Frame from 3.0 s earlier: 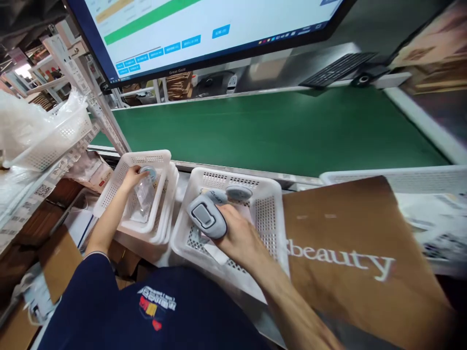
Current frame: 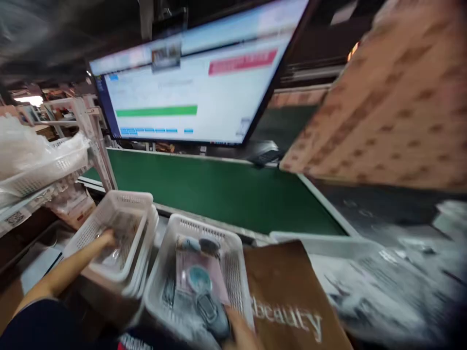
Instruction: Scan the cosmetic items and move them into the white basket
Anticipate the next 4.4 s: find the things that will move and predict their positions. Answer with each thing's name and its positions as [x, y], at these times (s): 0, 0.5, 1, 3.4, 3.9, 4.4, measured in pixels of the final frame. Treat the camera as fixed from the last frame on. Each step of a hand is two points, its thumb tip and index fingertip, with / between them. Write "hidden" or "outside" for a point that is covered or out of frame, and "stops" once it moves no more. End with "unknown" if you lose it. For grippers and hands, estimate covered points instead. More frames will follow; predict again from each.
gray handheld barcode scanner: hidden [209, 298] [197, 346] outside outside outside
cosmetic item in clear plastic packet: [123, 238] [131, 224] [166, 256] [193, 310] stops
small white cosmetic bottle: [102, 232] [102, 232] [102, 232] hidden [194, 289] [200, 322]

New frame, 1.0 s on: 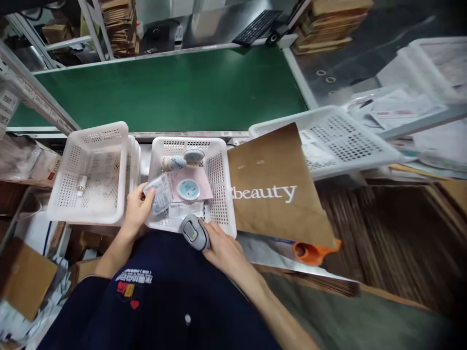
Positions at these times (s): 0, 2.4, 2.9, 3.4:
gray handheld barcode scanner: [194, 232] [230, 231] [277, 225] [385, 214]
cosmetic item in clear plastic packet: [158, 193] [193, 223] stops
small white cosmetic bottle: [82, 185] hidden [188, 202] [194, 218]
right hand: [206, 245]/[194, 222] [223, 241]/[221, 229] unknown

